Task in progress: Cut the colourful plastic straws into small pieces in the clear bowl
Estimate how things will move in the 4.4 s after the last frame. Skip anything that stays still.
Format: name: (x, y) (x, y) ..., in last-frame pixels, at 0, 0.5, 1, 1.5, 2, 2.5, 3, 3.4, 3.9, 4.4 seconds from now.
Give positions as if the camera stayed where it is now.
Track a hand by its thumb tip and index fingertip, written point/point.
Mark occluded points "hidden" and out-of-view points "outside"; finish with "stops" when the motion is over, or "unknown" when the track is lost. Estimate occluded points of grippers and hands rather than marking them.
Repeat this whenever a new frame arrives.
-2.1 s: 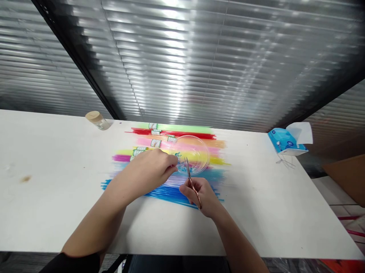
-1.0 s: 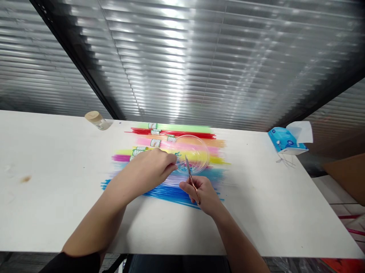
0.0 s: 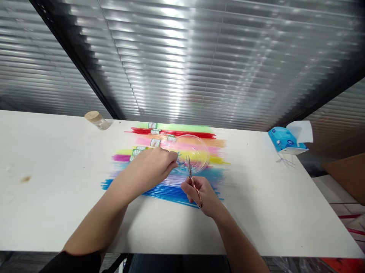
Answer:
left hand: (172, 161)/(165, 170) (175, 164)/(167, 172) (176, 164)/(168, 172) (175, 163)/(167, 172) (175, 162)/(168, 172) (173, 162)/(167, 171) (174, 162)/(167, 172) (173, 163)/(169, 173) (177, 165)/(172, 174) (180, 164)/(172, 170)

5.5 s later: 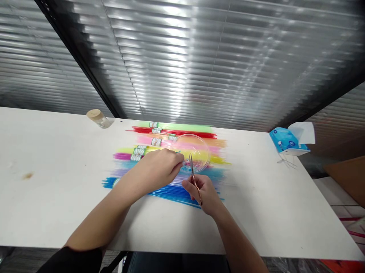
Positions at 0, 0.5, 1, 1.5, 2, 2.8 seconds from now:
left hand: (176, 163)/(171, 171) (174, 163)/(170, 170) (175, 163)/(171, 172) (179, 161)/(172, 169) (177, 162)/(172, 170) (182, 163)/(178, 172)

